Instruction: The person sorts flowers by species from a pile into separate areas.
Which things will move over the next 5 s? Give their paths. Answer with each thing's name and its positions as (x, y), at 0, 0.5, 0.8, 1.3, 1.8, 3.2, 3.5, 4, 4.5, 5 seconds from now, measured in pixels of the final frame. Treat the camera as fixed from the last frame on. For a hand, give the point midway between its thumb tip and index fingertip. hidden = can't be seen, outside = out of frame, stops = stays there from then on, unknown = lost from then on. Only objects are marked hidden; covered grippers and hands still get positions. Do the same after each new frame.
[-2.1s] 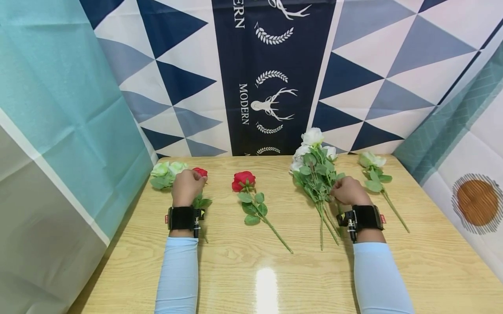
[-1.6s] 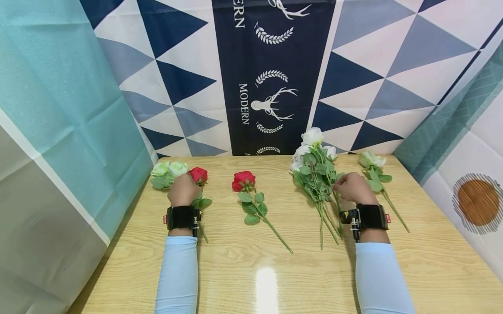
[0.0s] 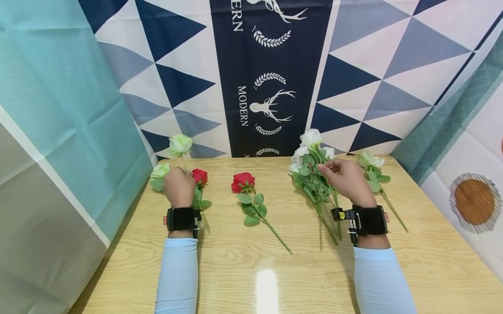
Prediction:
pale green rose with bare stem: (187, 173) (226, 174) (238, 171) (254, 171) (258, 170) (253, 163) (262, 157) (286, 144) (322, 135) (358, 136)
left hand: (198, 178) (234, 166) (249, 168) (266, 174) (271, 177) (266, 171) (257, 167) (239, 161) (220, 162) (206, 166)
right hand: (328, 168) (304, 175) (284, 183) (266, 199) (268, 200) (270, 192) (276, 185) (298, 171) (331, 156) (365, 156)

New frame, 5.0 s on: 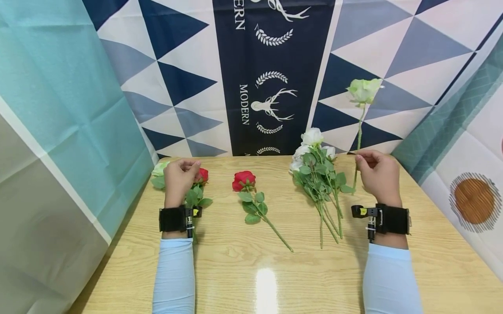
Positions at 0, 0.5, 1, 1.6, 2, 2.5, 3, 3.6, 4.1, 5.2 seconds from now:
pale green rose with bare stem: (359, 135) (379, 165) (376, 177) (372, 178) (377, 182) (370, 191) stops
pale green rose with broad leaves: (160, 182) (160, 182) (160, 182) (160, 182) (160, 182) (160, 182) (160, 182) (160, 182) (174, 186) (219, 165)
left hand: (208, 164) (204, 167) (205, 167) (208, 167) (209, 169) (204, 180) (201, 196) (185, 195) (189, 193) (220, 171)
right hand: (366, 155) (387, 177) (388, 198) (386, 200) (385, 201) (385, 197) (385, 184) (384, 173) (372, 164) (351, 157)

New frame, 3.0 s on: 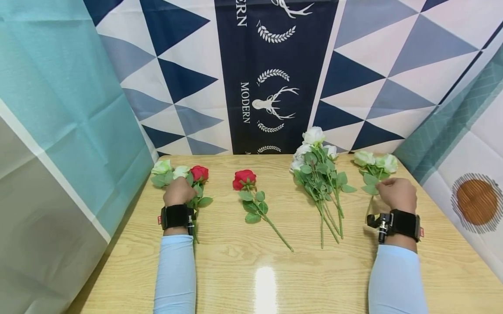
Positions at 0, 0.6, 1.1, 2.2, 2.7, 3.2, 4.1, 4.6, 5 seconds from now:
pale green rose with broad leaves: (163, 181) (163, 181) (173, 184) (218, 162) (246, 167) (266, 177) (268, 179) (269, 180) (295, 160)
left hand: (201, 195) (185, 194) (189, 192) (221, 170) (252, 175) (278, 187) (281, 198) (283, 196) (284, 186)
right hand: (387, 184) (386, 173) (375, 164) (354, 157) (302, 168) (281, 178) (279, 186) (279, 185) (304, 168)

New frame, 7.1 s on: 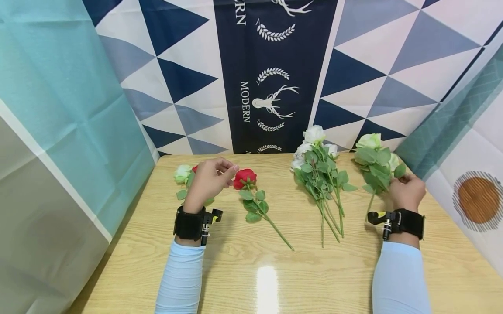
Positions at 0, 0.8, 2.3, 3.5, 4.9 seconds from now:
red rose: (195, 170) (195, 170) (195, 170) (201, 186) (253, 178)
left hand: (246, 170) (245, 170) (204, 187) (201, 180) (260, 167)
right hand: (404, 177) (396, 185) (390, 156) (349, 148) (269, 189)

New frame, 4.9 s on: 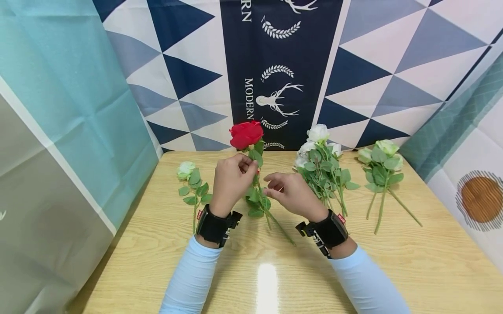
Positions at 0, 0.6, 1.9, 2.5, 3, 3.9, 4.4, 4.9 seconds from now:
red rose: (256, 174) (262, 176) (267, 171) (271, 184) (272, 194) (271, 198) stops
pale green rose with leafy stem: (195, 194) (195, 194) (195, 194) (195, 194) (195, 194) (195, 194) (204, 185) (207, 182)
left hand: (263, 165) (269, 167) (267, 159) (237, 160) (219, 162) (207, 186) stops
right hand: (272, 187) (272, 189) (274, 187) (283, 195) (284, 202) (283, 204) (288, 195) (288, 190)

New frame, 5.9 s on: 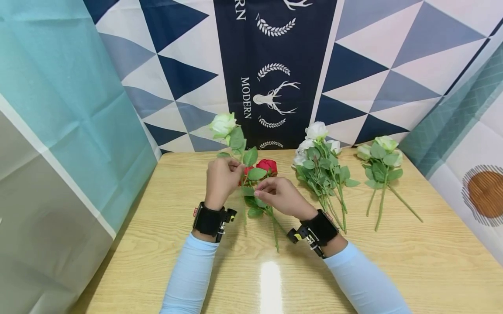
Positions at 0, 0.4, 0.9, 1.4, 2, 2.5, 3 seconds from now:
pale green rose with leafy stem: (240, 166) (251, 172) (258, 174) (258, 184) (257, 168) (260, 161) (326, 131)
left hand: (251, 167) (262, 170) (265, 176) (266, 174) (262, 169) (258, 162) (240, 157)
right hand: (263, 193) (258, 199) (260, 200) (259, 201) (259, 197) (270, 185) (332, 153)

